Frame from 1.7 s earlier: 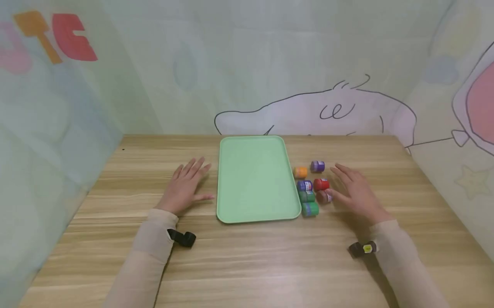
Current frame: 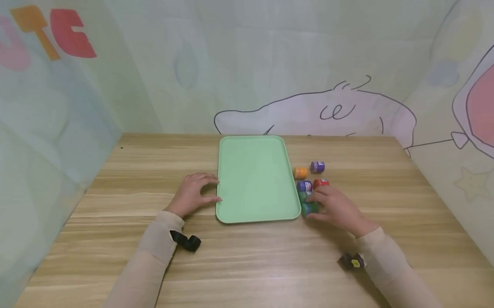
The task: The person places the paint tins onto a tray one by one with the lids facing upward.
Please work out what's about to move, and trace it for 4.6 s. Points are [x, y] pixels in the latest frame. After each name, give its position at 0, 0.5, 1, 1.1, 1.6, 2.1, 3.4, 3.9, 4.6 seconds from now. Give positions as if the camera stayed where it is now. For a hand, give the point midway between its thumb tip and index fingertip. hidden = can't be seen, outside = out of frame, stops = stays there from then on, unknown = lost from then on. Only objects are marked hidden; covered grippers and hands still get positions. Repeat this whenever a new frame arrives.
light green paint tin: [310, 210] [310, 209] [310, 209] [310, 210] [310, 210] [310, 210] [296, 202] [287, 202] [276, 204]
right hand: [297, 209] [296, 211] [296, 211] [296, 211] [297, 211] [300, 210] [286, 203] [278, 203] [267, 204]

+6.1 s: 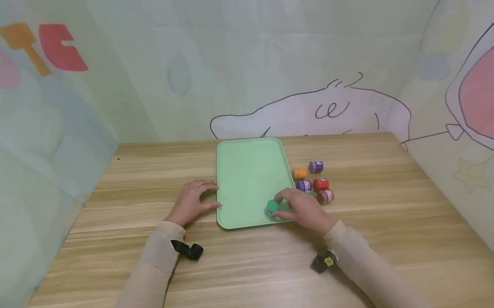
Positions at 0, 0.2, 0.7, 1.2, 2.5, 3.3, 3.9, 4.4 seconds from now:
right hand: [264, 207] [264, 207] [266, 207] [272, 200] [295, 196] stops

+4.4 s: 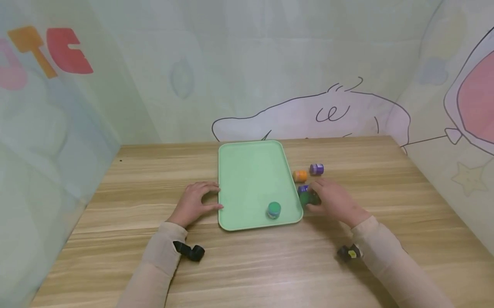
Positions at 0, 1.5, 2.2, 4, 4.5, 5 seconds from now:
dark green paint tin: [307, 198] [281, 192] [272, 195] stops
right hand: [298, 200] [273, 193] [263, 195] [270, 193] [274, 192] [281, 191]

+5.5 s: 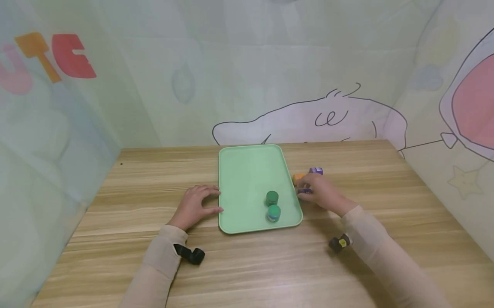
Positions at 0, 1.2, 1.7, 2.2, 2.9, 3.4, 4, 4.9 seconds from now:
blue paint tin: [304, 192] [306, 195] [306, 193] [305, 190] [295, 184] [288, 184] [277, 183] [270, 185]
right hand: [287, 193] [293, 195] [293, 195] [294, 190] [284, 185] [277, 185] [267, 184] [262, 185]

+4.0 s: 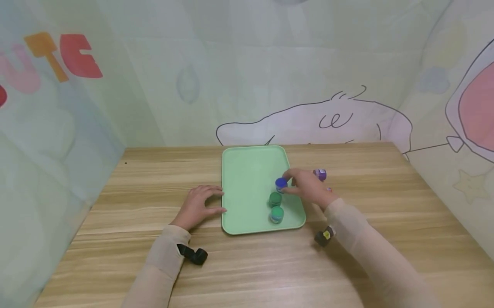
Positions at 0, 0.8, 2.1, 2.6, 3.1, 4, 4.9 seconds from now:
right hand: [271, 185] [265, 186] [267, 186] [270, 184] [274, 182] [286, 179] [290, 181]

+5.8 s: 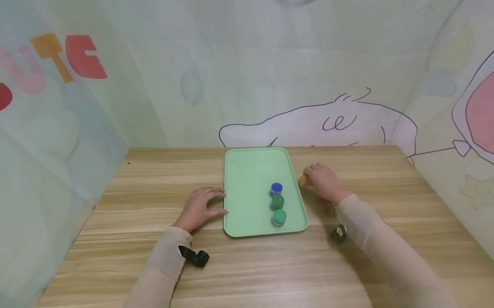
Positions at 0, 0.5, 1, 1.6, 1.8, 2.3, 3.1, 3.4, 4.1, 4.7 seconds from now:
orange paint tin: [305, 180] [304, 177] [303, 174] [294, 174] [291, 175] [283, 178] [278, 178] stops
right hand: [294, 180] [298, 175] [294, 173] [284, 175] [280, 177] [273, 179] [268, 178] [268, 178] [270, 178] [272, 178]

